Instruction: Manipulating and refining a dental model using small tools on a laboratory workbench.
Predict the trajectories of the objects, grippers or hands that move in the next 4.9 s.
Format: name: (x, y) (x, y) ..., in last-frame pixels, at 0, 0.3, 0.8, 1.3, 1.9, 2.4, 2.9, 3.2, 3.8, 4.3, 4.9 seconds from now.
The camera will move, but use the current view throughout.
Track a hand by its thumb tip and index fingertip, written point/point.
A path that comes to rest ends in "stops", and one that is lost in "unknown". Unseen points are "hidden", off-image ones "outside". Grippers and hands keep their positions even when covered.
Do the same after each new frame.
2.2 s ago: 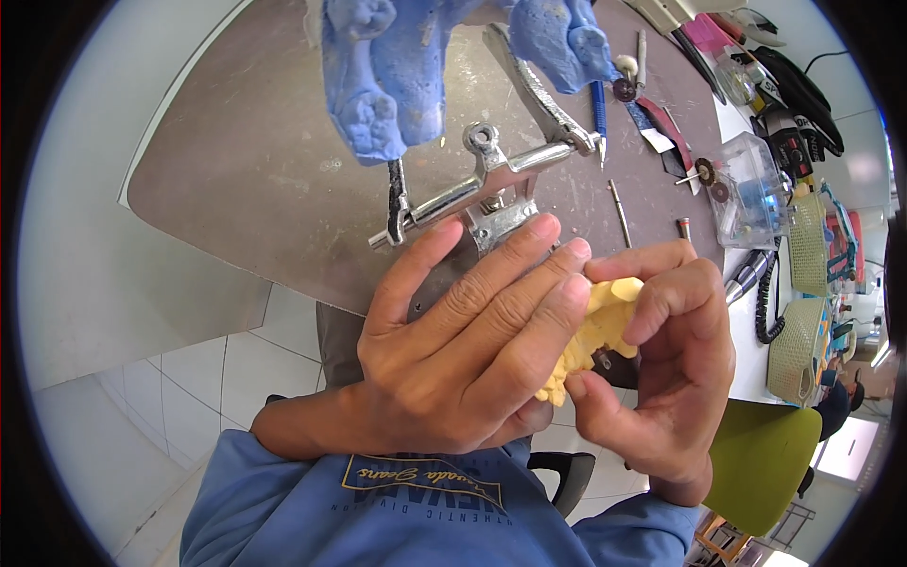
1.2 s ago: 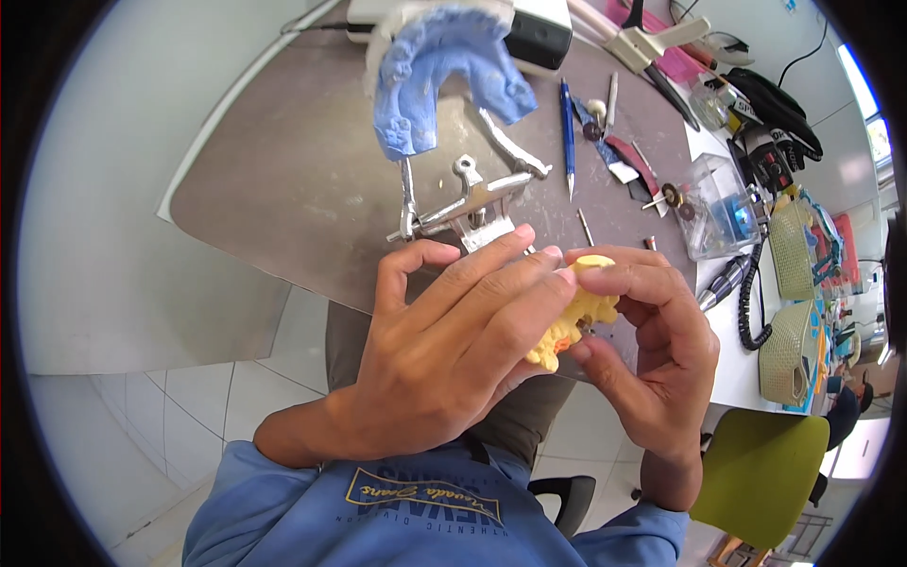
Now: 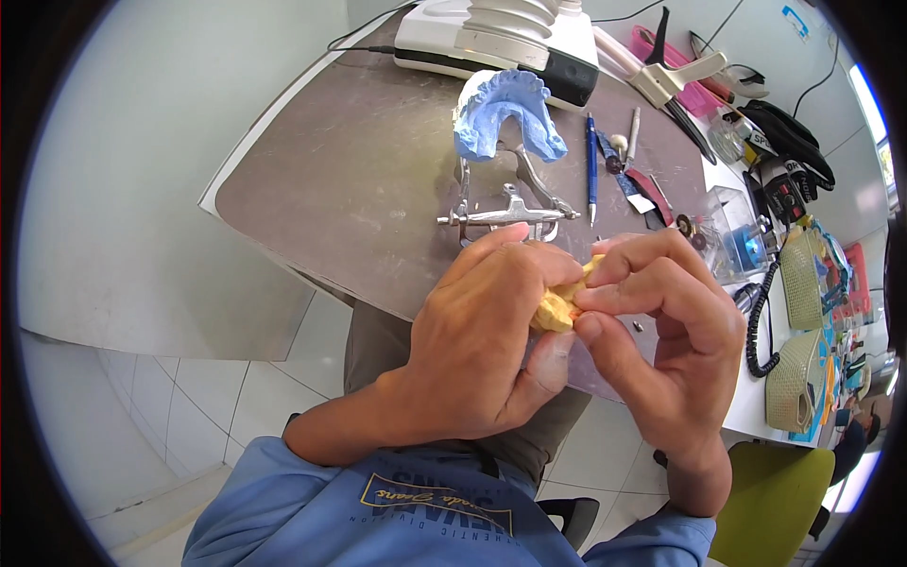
yellow dental model on metal articulator with blue opposing cast: (561, 302) (566, 323) (536, 374) (536, 377) (568, 329) (568, 325) (561, 328) (561, 330) (555, 316) (555, 320) (537, 317)
small orange dental crown: (575, 315) (565, 354) (527, 398) (530, 392) hidden hidden hidden hidden (605, 369) (670, 355) (605, 332)
left hand: (557, 338)/(564, 272) (554, 359)/(550, 272) (537, 398)/(527, 339) (537, 380)/(537, 331) (569, 385)/(564, 280) (568, 391)/(558, 275) (560, 374)/(562, 284) (559, 377)/(561, 288) (554, 380)/(525, 255) (552, 380)/(502, 240) (538, 379)/(474, 240)
right hand: (578, 333)/(592, 313) (571, 357)/(592, 298) (544, 392)/(544, 367) (540, 412)/(544, 377) (552, 386)/(579, 348) (568, 356)/(583, 349) (558, 357)/(586, 346) (555, 362)/(583, 354) (586, 365)/(611, 345) (647, 359)/(668, 336) (613, 343)/(620, 326)

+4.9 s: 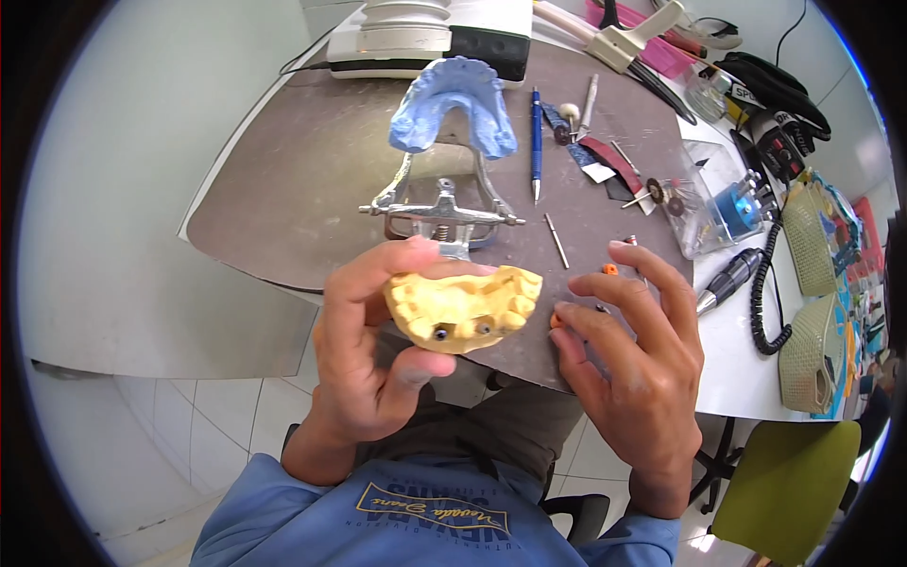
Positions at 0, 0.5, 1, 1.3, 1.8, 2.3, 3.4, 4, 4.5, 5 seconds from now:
yellow dental model on metal articulator with blue opposing cast: (462, 308) (459, 307) (460, 299) (471, 308) (475, 315) (471, 309) (465, 310) (456, 304) (459, 304) (481, 307)
silver metal craft knife: (588, 103) (588, 103) (601, 87) (607, 105) (646, 314) (674, 370) (694, 310) (714, 143) (639, 172) (680, 377)
left hand: (452, 376)/(401, 234) (448, 375)/(399, 239) (465, 354)/(404, 230) (474, 364)/(424, 243) (477, 365)/(434, 248) (476, 359)/(430, 244) (474, 378)/(433, 244) (445, 350)/(403, 229) (450, 356)/(403, 233) (484, 364)/(434, 238)
right hand: (584, 331)/(585, 311) (670, 119)/(664, 109) (598, 100)/(614, 95) (676, 21)/(686, 29) (572, 360)/(586, 277) (510, 346)/(519, 317) (514, 332)/(515, 297) (677, 197)/(677, 162) (655, 237)/(666, 190) (697, 380)/(687, 270)

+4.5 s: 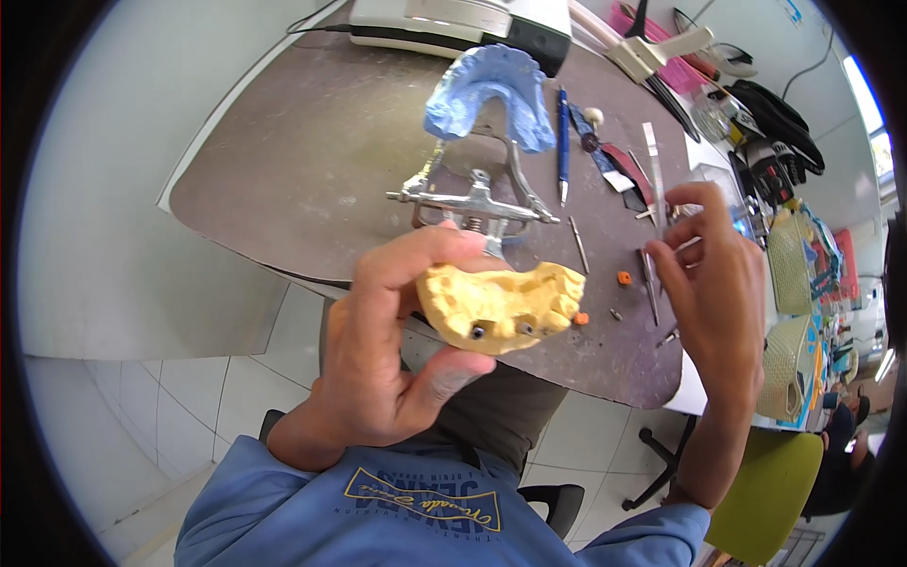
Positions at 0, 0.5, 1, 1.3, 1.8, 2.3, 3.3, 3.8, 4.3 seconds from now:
yellow dental model on metal articulator with blue opposing cast: (500, 306) (519, 309) (500, 307) (498, 307) (487, 296) stops
silver metal craft knife: (658, 187) (759, 390) (708, 384) (690, 417) (681, 410) (695, 402) (697, 381) (678, 441) (691, 431)
left hand: (494, 361)/(435, 223) (515, 366)/(472, 233) (513, 359)/(480, 226) (513, 360)/(482, 227) (548, 337)/(487, 213) (540, 327)/(494, 205) (550, 346)/(494, 209) (548, 345)/(478, 190) (548, 342)/(484, 200)
right hand: (662, 248)/(677, 207) (745, 393)/(733, 300) (562, 359)/(583, 326) (560, 362)/(560, 339) (529, 354)/(525, 331) (510, 347)/(501, 324) (525, 338)/(532, 316) (517, 344)/(502, 331) (507, 346)/(493, 339)

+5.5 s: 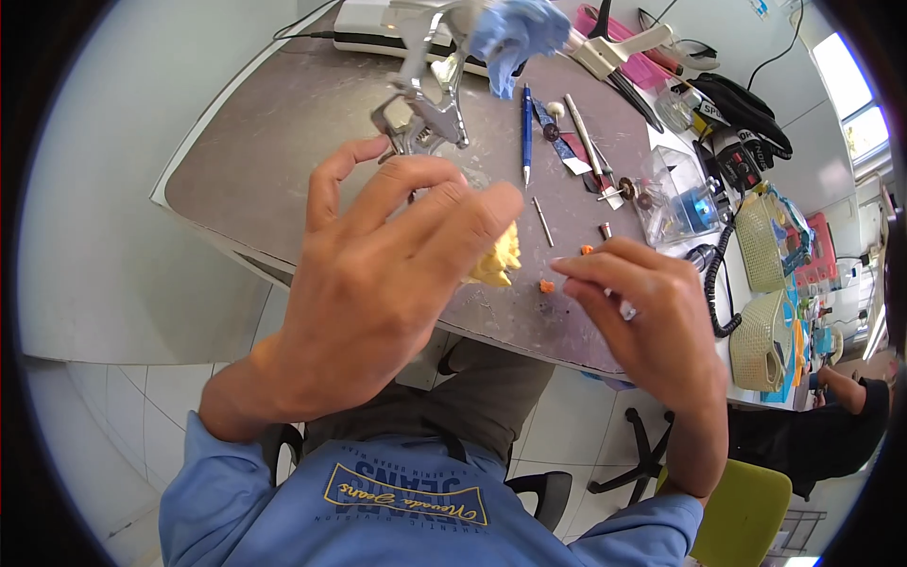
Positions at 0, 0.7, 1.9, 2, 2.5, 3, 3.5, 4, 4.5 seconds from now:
yellow dental model on metal articulator with blue opposing cast: (493, 255) (521, 254) (481, 249) (482, 247) (485, 249) (481, 247) (490, 237) stops
small orange dental crown: (546, 286) (617, 266) (486, 272) (484, 271) (487, 274) (520, 267) (519, 293) (515, 302) (530, 273)
left hand: (456, 264)/(495, 209) (521, 296)/(505, 216) (501, 304)/(484, 203) (503, 303)/(485, 203) (505, 306)/(484, 207) (508, 324)/(457, 187) (492, 297)/(495, 273) (496, 312)/(488, 287) (480, 318)/(440, 270)
right hand: (578, 282)/(570, 266) (625, 271)/(600, 248) (496, 291)/(511, 252) (491, 292)/(509, 252) (490, 303)/(508, 246) (529, 287)/(524, 240) (493, 336)/(530, 271) (503, 338)/(527, 290) (535, 291)/(549, 264)

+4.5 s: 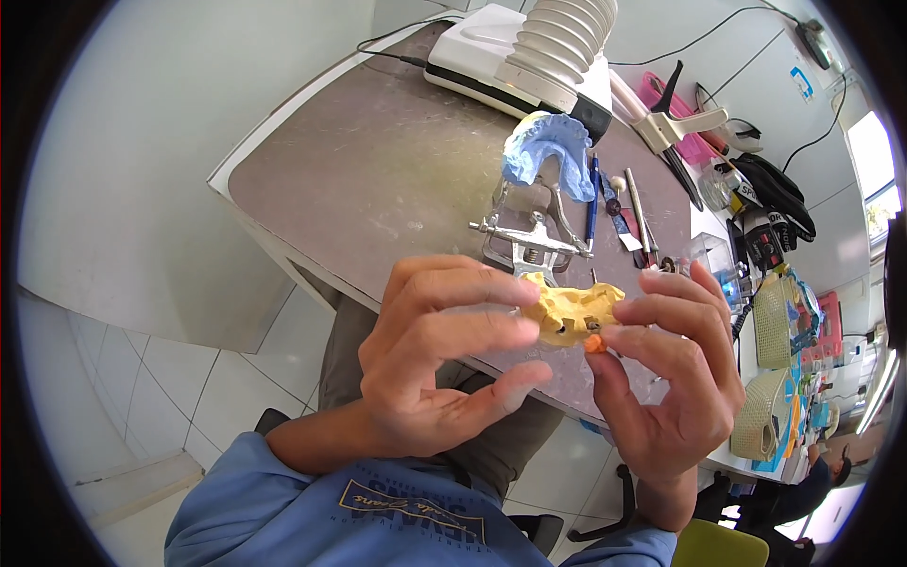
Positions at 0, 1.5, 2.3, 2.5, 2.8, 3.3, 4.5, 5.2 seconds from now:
yellow dental model on metal articulator with blue opposing cast: (571, 312) (569, 304) (529, 319) (533, 300) (532, 298) (532, 301) (574, 294) (562, 313)
small orange dental crown: (594, 343) (565, 329) hidden hidden hidden hidden (574, 316) (553, 342)
left hand: (541, 374)/(527, 333) (536, 338)/(546, 312) (541, 349)/(539, 303) (541, 339)/(536, 283) (543, 342)/(524, 259) (548, 350)/(539, 258) (564, 337)/(555, 267) (555, 351)/(541, 302)
right hand: (591, 357)/(611, 338) (576, 344)/(587, 319) (576, 323)/(592, 304) (583, 317)/(594, 296) (569, 320)/(576, 301) (569, 316)/(583, 303) (592, 349)/(587, 328) (588, 367)/(618, 308)

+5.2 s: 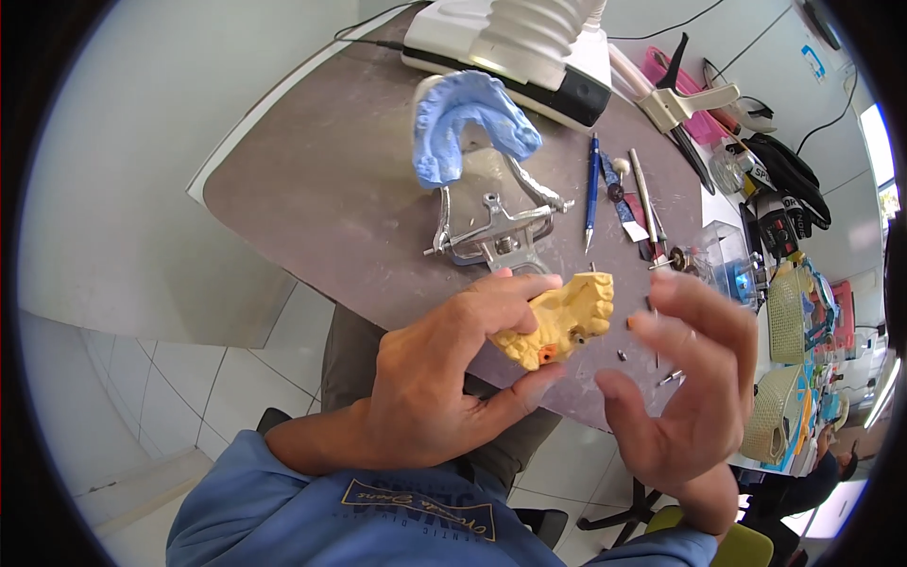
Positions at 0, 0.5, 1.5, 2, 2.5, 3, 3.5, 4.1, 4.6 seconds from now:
yellow dental model on metal articulator with blue opposing cast: (558, 320) (586, 348) (584, 355) (582, 355) (579, 331) (573, 315) (560, 301) (543, 307) (549, 306)
small orange dental crown: (547, 353) (578, 384) hidden hidden (566, 369) (569, 350) (554, 330) (533, 329) (556, 326)
tiny metal screw: (621, 356) (621, 356) (621, 356) (621, 356) (621, 356) (621, 356) (621, 356) (605, 349) (583, 339)
left hand: (550, 360)/(532, 310) (551, 381)/(553, 351) (548, 389)/(545, 366) (547, 386)/(543, 366) (546, 376)/(545, 344) (555, 375)/(546, 328) (569, 355)/(561, 273) (554, 338)/(557, 244) (549, 336)/(569, 236)
right hand: (586, 380)/(622, 318) (586, 390)/(636, 319) (570, 394)/(599, 300) (570, 407)/(603, 312) (576, 379)/(603, 263) (739, 337)/(733, 313) (669, 348)/(665, 333) (643, 355)/(647, 344) (595, 340)/(609, 325)

